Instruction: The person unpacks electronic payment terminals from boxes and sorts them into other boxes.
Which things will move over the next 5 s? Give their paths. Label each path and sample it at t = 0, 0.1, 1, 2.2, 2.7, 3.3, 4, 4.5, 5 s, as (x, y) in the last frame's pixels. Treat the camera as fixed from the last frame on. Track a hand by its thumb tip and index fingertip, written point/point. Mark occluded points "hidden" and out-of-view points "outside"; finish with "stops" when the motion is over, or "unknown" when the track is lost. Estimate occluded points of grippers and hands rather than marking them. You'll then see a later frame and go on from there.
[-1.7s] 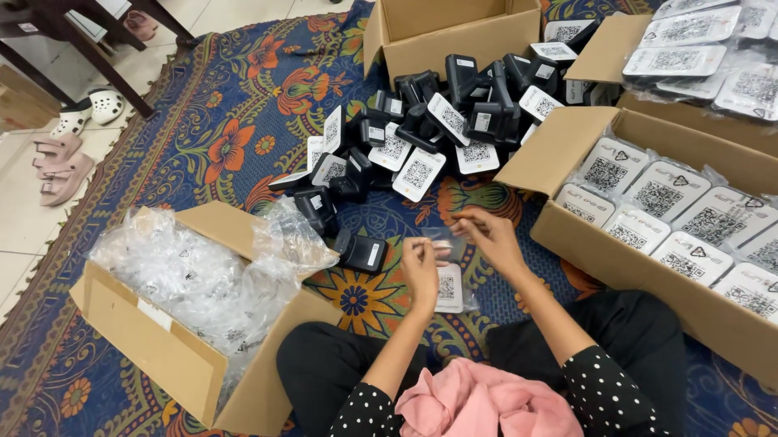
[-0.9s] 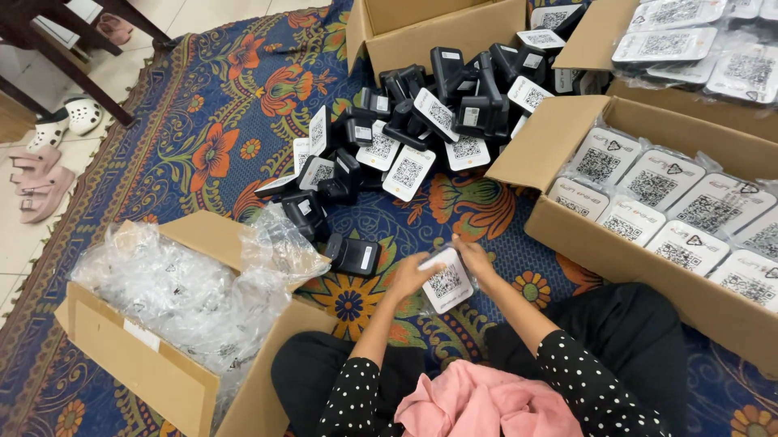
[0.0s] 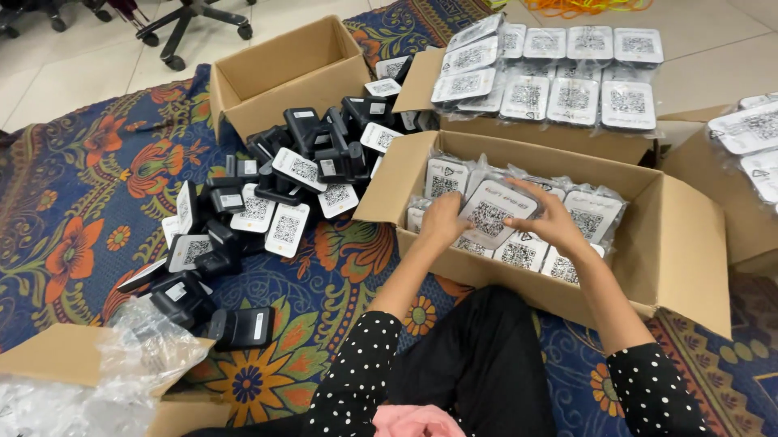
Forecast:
QR payment terminal in clear bag: (492, 214) (493, 223) (472, 225) stops
black and white QR payment terminal: (242, 328) (242, 328) (242, 328) (261, 309) (335, 309) (322, 315) (322, 315) (322, 315) (342, 308)
clear plastic bag: (148, 337) (148, 337) (148, 337) (165, 312) (312, 284) (317, 296) (310, 299) (294, 286) (295, 288)
left hand: (473, 226)/(459, 200) (473, 226)/(465, 209) (436, 237)/(445, 216) (230, 319)/(227, 319) (277, 281)/(293, 270) (266, 283)/(274, 276) (262, 281)/(273, 271) (303, 285)/(270, 270) (312, 299)/(314, 288)
right hand: (505, 224)/(506, 182) (504, 230)/(501, 191) (485, 228)/(484, 197) (244, 333)/(227, 315) (352, 297)/(355, 282) (369, 286)/(375, 282) (357, 285)/(340, 291) (342, 272)/(347, 260) (362, 309)/(371, 277)

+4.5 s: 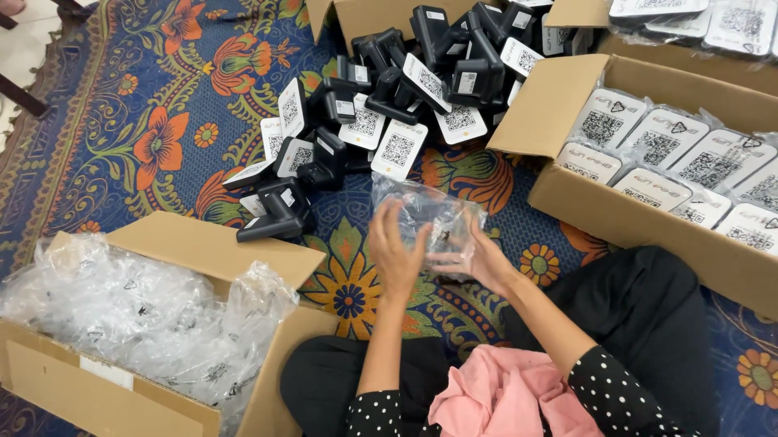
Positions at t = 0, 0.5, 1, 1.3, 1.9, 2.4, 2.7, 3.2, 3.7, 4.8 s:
black and white QR payment terminal: (459, 266) (469, 257) (469, 260) (485, 242) (467, 240) (455, 258) (445, 253) (413, 225) (423, 259) (429, 251)
clear plastic bag: (428, 225) (418, 226) (417, 221) (412, 219) (401, 213) (406, 216) (403, 228) (418, 224) (420, 239) (429, 247)
left hand: (430, 225)/(398, 202) (425, 241)/(431, 230) (417, 251)/(426, 217) (412, 247)/(421, 212) (410, 237)/(420, 211) (412, 239)/(428, 212) (430, 258)/(454, 223) (453, 260)/(470, 219) (413, 223)/(392, 202) (411, 235)/(395, 239)
right hand: (476, 218)/(466, 206) (470, 261)/(481, 228) (474, 286)/(479, 240) (510, 250)/(490, 247) (492, 263)/(478, 235) (480, 263)/(463, 239) (466, 247)/(457, 227) (432, 222)/(431, 228) (435, 203)/(432, 194) (452, 229)/(456, 216)

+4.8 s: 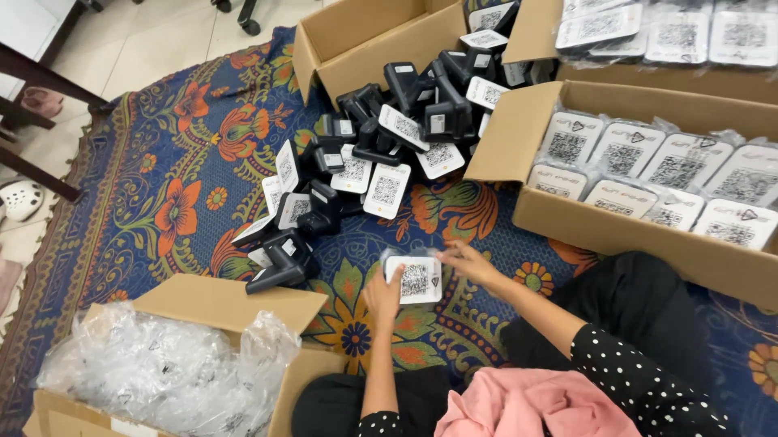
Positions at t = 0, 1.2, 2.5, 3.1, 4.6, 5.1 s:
black and white QR payment terminal: (413, 279) (655, 233) (688, 204) stops
clear plastic bag: (413, 276) (656, 230) (688, 203) stops
clear plastic bag: (267, 341) (267, 341) (267, 341) (267, 311) (383, 272) (370, 245)
left hand: (402, 266)/(389, 272) (615, 202)/(625, 197) (391, 244)/(381, 211) (307, 265)/(299, 258) (439, 265)/(425, 253) (421, 248)/(409, 233)
right hand: (439, 256)/(444, 244) (671, 240)/(677, 198) (426, 246)/(420, 212) (341, 270)/(341, 248) (438, 283)/(432, 261) (408, 217)/(408, 198)

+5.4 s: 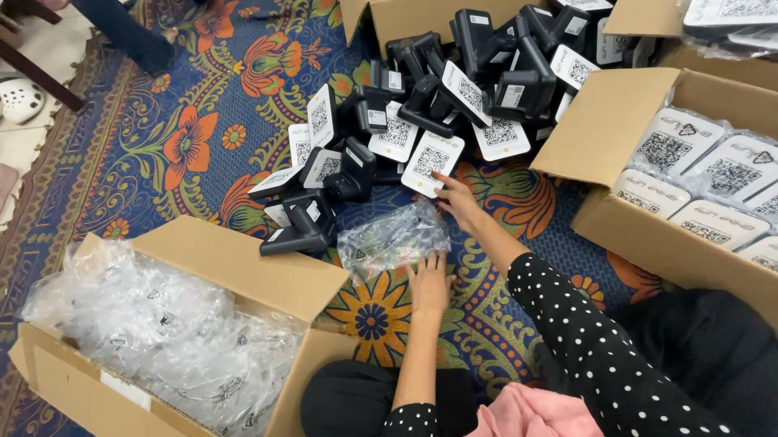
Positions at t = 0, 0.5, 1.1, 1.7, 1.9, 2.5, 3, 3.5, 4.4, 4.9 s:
black and white QR payment terminal: (432, 164) (511, 244) (505, 276) (468, 290) (480, 268) (436, 259) (442, 242) (454, 246) (473, 247) (463, 289)
clear plastic bag: (391, 240) (397, 267) (398, 270) (391, 261) (409, 241) (428, 257) (450, 249) (461, 253) (479, 257) (464, 277)
left hand: (453, 276)/(441, 247) (471, 268)/(441, 259) (439, 269)/(454, 247) (433, 266)/(439, 246) (439, 274)/(446, 252) (495, 285)/(498, 272) (437, 255)/(411, 251) (436, 259)/(448, 250) (448, 266)/(452, 270) (470, 277)/(440, 255)
right hand: (435, 190)/(433, 172) (528, 259)/(534, 250) (527, 287)/(512, 279) (487, 290)/(482, 280) (500, 274)/(495, 268) (472, 263)/(466, 267) (489, 244)/(466, 256) (491, 262)/(481, 247) (504, 269)/(489, 271) (473, 282)/(465, 274)

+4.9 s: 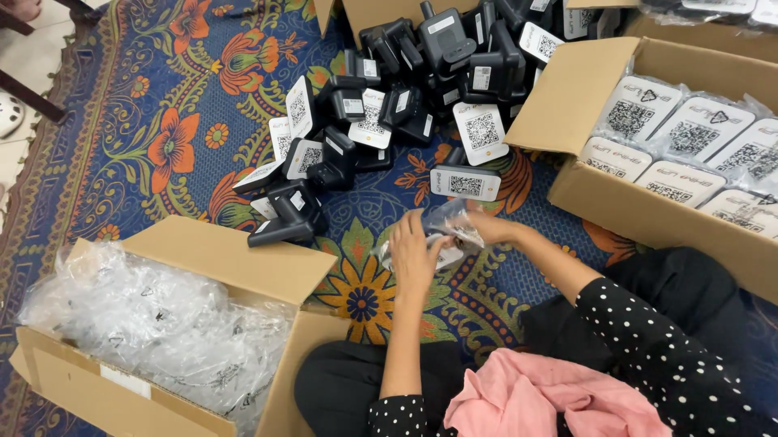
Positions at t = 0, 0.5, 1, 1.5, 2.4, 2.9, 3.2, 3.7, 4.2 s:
black and white QR payment terminal: (440, 249) (444, 272) (481, 252) (759, 229) outside outside (769, 243) (777, 255) (755, 255)
clear plastic bag: (440, 237) (443, 254) (476, 246) (755, 226) outside outside (771, 240) (777, 252) (757, 252)
left hand: (444, 235)/(416, 218) (425, 234)/(423, 232) (433, 212)/(437, 212) (715, 202)/(698, 177) outside (755, 235)/(761, 231) (729, 209)/(732, 205) (761, 231)/(769, 209) (737, 242)/(769, 229)
right hand: (452, 245)/(444, 239) (467, 259)/(471, 212) (483, 243)/(478, 223) (727, 220)/(702, 185) outside outside outside outside (763, 270)/outside

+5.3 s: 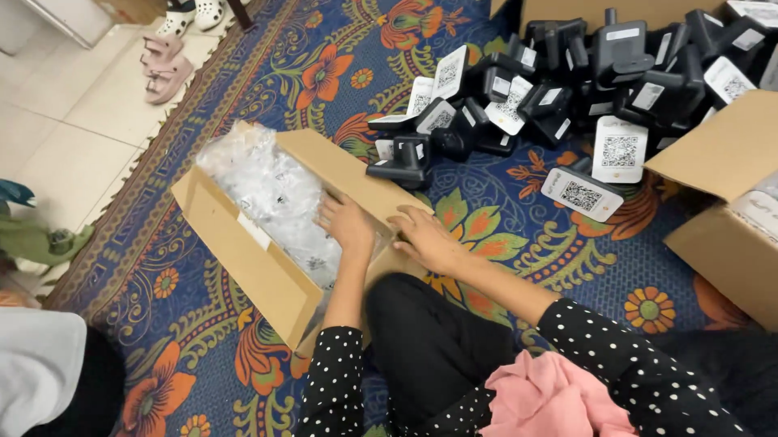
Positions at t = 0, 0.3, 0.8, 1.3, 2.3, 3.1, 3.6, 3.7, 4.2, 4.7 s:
black and white QR payment terminal: (581, 194) (581, 194) (581, 194) (581, 194) (581, 194) (581, 194) (575, 194) (593, 205) (626, 228) (628, 225)
clear plastic bag: hidden (354, 254) (426, 151) (537, 199) (502, 179) (526, 217) (556, 232) (559, 232) (548, 234) (556, 226)
crumpled clear plastic bag: hidden hidden (387, 159) (440, 180) (443, 198) stops
left hand: (355, 205)/(338, 195) (361, 257)/(355, 252) (430, 196)/(431, 169) (473, 196)/(465, 180) (483, 206)/(480, 194) (498, 225)/(501, 216) (526, 241)/(526, 233) (538, 248)/(537, 241) (532, 268)/(546, 243) (554, 219)/(554, 214)
right hand: (394, 246)/(391, 219) (379, 259)/(382, 242) (443, 215)/(447, 201) (555, 225)/(548, 221) (511, 249)/(537, 212) (537, 228)/(537, 217) (591, 212)/(598, 206) (607, 228)/(604, 224) (635, 256)/(630, 250) (650, 252)/(632, 239)

